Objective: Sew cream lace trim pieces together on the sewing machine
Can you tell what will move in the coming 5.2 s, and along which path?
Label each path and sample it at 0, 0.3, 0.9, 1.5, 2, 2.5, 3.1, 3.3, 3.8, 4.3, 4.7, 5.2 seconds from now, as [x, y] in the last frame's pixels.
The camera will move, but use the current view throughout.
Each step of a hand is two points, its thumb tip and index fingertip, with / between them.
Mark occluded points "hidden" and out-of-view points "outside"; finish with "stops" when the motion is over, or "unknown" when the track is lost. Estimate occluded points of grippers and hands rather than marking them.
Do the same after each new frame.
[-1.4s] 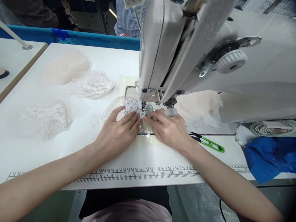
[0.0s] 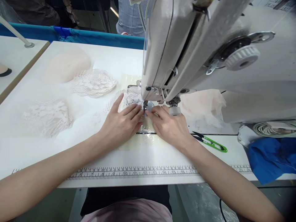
cream lace piece: [130, 102] [136, 107] [148, 119] [151, 115] [150, 115] [149, 115] [151, 110] [151, 109] [151, 108] [151, 107] stops
left hand: [143, 120]/[147, 113] [134, 111]/[139, 106] [133, 113]/[144, 114] [138, 119]/[146, 118] [138, 119]/[147, 117] [138, 119]/[147, 116] [139, 119]/[144, 117] [138, 119]/[143, 117] [136, 116]/[143, 115] [136, 116]/[143, 115] [135, 112]/[142, 110] [135, 109]/[142, 107]
right hand: [155, 115]/[148, 112] [151, 120]/[144, 119] [150, 124]/[146, 121] [150, 115]/[150, 106] [152, 114]/[151, 106] [153, 113]/[151, 106] [156, 119]/[149, 120] [156, 120]/[148, 120] [155, 119]/[148, 118] [155, 119]/[147, 117] [157, 117]/[147, 113] [156, 115]/[148, 111]

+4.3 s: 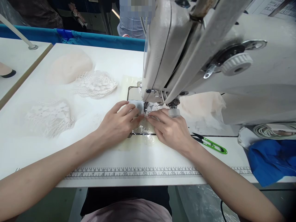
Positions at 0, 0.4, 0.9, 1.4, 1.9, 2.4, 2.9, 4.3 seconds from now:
cream lace piece: [152, 109] [152, 106] [151, 106] [150, 105] [129, 137] [127, 130] [88, 118] [94, 83]
cream lace piece: [51, 118] [51, 118] [51, 118] [51, 118] [51, 118] [51, 118] [51, 118] [41, 121]
left hand: [136, 117]/[143, 116] [136, 113]/[142, 111] [136, 111]/[142, 108] [136, 114]/[141, 108] [135, 117]/[131, 128] [128, 120]/[126, 120] [68, 103]/[67, 100] [15, 129]/[27, 120]
right hand: [155, 120]/[147, 118] [157, 118]/[147, 114] [157, 117]/[148, 113] [158, 117]/[151, 110] [156, 143]/[144, 120] [141, 135]/[141, 136] [88, 120]/[101, 117] [41, 123]/[51, 127]

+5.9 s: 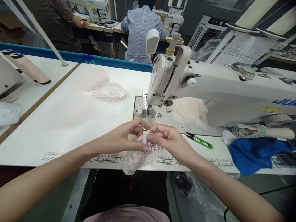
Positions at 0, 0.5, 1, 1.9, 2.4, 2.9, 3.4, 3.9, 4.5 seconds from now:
cream lace piece: [141, 151] [147, 138] [148, 133] [147, 136] [148, 133] [150, 128] [151, 126] [151, 125] [152, 123]
left hand: [150, 146]/[150, 130] [150, 125]/[144, 123] [144, 122]/[143, 124] [147, 126]/[152, 127] [144, 121]/[146, 116] [147, 123]/[152, 119] [150, 122]/[151, 115] stops
right hand: [145, 134]/[147, 138] [150, 125]/[151, 127] [153, 126]/[149, 121] [158, 132]/[153, 136] [150, 118]/[148, 120] [154, 118]/[152, 117] [154, 119]/[153, 119] [154, 118]/[153, 115] [155, 117]/[153, 114]

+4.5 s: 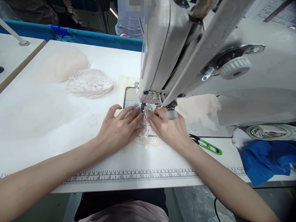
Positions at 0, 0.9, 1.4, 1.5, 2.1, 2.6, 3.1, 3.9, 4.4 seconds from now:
cream lace piece: [146, 126] [145, 115] [144, 121] [143, 122] [142, 120] [143, 114] [144, 110] [142, 113] [139, 108]
left hand: [142, 124]/[143, 114] [139, 120]/[138, 124] [141, 128]/[135, 135] [139, 133]/[142, 132] [136, 132]/[144, 127] [138, 122]/[145, 117] [140, 115]/[142, 117] [138, 129]/[145, 120] [138, 122]/[144, 116]
right hand: [150, 118]/[148, 113] [156, 119]/[150, 117] [153, 127]/[147, 128] [152, 131]/[148, 133] [152, 128]/[149, 132] [153, 119]/[146, 117] [150, 116]/[145, 115] [150, 122]/[146, 122] [150, 117]/[145, 115]

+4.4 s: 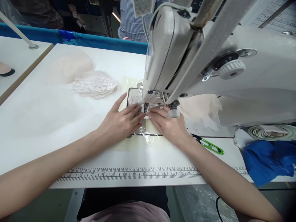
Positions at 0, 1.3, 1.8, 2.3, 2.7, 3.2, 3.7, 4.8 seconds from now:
cream lace piece: [142, 108] [140, 103] [140, 113] [146, 126] [146, 126] [146, 124] [146, 123] [146, 116]
left hand: [141, 122]/[147, 116] [142, 122]/[145, 115] [137, 117]/[133, 113] [144, 125]/[146, 116] [144, 128]/[148, 118] [145, 128]/[147, 117] [144, 131]/[147, 118] [140, 126]/[146, 120]
right hand: [153, 117]/[148, 115] [151, 118]/[149, 113] [156, 118]/[149, 114] [153, 121]/[149, 117] [151, 121]/[150, 112] [151, 120]/[151, 109] [152, 120]/[151, 111] [153, 126]/[148, 125]

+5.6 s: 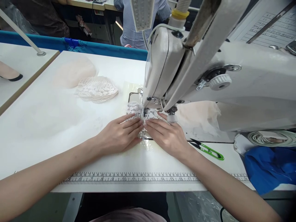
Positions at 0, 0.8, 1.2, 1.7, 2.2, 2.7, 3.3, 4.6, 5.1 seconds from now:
cream lace piece: [144, 115] [142, 112] [140, 107] [140, 107] [140, 153] [146, 152] [143, 149] [148, 150] [156, 157]
left hand: [142, 135]/[146, 126] [143, 132]/[143, 121] [144, 128]/[144, 116] [140, 122]/[140, 113] [140, 134]/[135, 127] [139, 130]/[141, 133] [144, 129]/[144, 125] [143, 133]/[151, 132] [142, 137]/[142, 140]
right hand: [151, 128]/[145, 127] [150, 127]/[146, 123] [149, 125]/[147, 118] [154, 123]/[150, 118] [152, 141]/[143, 144] [148, 132]/[145, 127] [146, 131]/[147, 133] [153, 140]/[149, 143] [150, 136]/[149, 139]

